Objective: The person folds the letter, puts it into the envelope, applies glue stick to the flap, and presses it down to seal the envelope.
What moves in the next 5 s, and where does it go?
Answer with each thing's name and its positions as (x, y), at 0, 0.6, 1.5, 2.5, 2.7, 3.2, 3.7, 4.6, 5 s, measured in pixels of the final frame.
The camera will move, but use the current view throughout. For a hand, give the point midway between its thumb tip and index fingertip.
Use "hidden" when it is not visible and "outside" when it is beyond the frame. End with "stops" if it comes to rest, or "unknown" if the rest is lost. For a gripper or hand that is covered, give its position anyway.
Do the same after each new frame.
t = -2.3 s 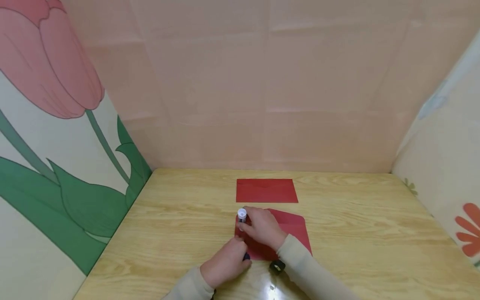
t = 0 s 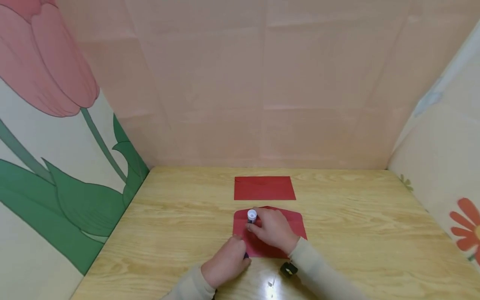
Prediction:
glue stick: (251, 220) (262, 219) (281, 218) (293, 217) (294, 217) (295, 219) (298, 216) (240, 207) (243, 208)
right hand: (259, 225) (269, 225) (288, 223) (301, 219) (303, 220) (303, 222) (306, 219) (245, 212) (249, 213)

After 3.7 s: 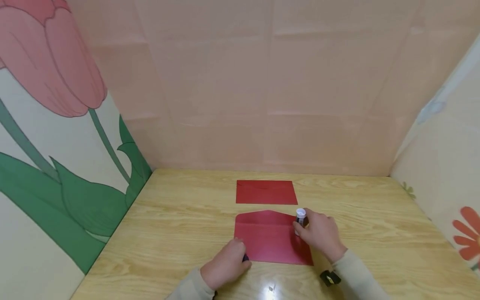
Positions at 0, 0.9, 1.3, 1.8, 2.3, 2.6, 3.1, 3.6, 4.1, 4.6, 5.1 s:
glue stick: (299, 221) (242, 210) (245, 211) (251, 209) (260, 210) (269, 209) (274, 210) (276, 207) (283, 213) (301, 217) (302, 216)
right hand: (308, 224) (247, 215) (250, 216) (257, 215) (265, 215) (274, 213) (279, 214) (282, 210) (288, 216) (306, 221) (308, 220)

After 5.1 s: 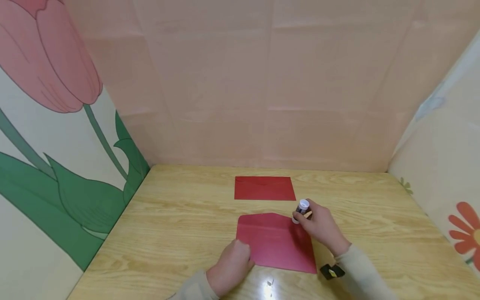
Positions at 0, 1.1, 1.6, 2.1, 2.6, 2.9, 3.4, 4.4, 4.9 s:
glue stick: (300, 212) (285, 212) (279, 216) (277, 219) (277, 224) (278, 225) (278, 226) (275, 230) (275, 241)
blue glue stick cap: hidden (250, 220) (251, 218) (251, 220) (253, 222) (253, 222) (254, 224) (255, 228) (260, 231)
left hand: (258, 262) (265, 222) (264, 216) (265, 218) (265, 219) (265, 219) (267, 222) (268, 225) (271, 226)
right hand: (306, 216) (290, 213) (284, 216) (282, 219) (281, 224) (280, 224) (280, 226) (277, 229) (278, 240)

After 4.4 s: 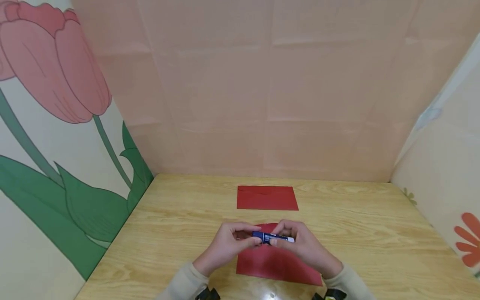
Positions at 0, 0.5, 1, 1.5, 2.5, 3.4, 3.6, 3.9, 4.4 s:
glue stick: (277, 239) (278, 250) (306, 226) (332, 221) (336, 222) stops
blue glue stick cap: (257, 237) (262, 240) (308, 211) (336, 210) (340, 213) stops
left hand: (270, 234) (273, 236) (257, 227) (260, 231) (258, 238) (259, 243) (258, 245) (257, 248) (263, 255)
right hand: (279, 239) (281, 250) (313, 223) (340, 219) (345, 238) (307, 243) (304, 240) (301, 245) (279, 255)

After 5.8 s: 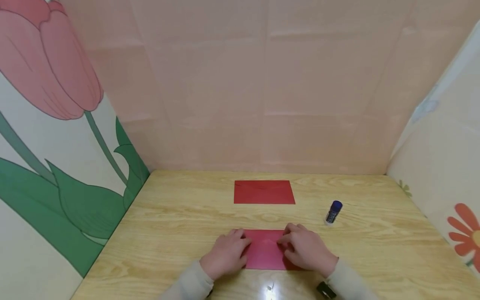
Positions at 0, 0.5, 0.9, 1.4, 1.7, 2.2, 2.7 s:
red envelope: (271, 249) (271, 249) (266, 239) (265, 237) (265, 233) (265, 228) (265, 227)
left hand: (259, 251) (250, 251) (250, 242) (253, 241) (254, 238) (253, 231) (261, 232)
right hand: (290, 247) (309, 248) (313, 235) (292, 236) (292, 234) (292, 230) (282, 230)

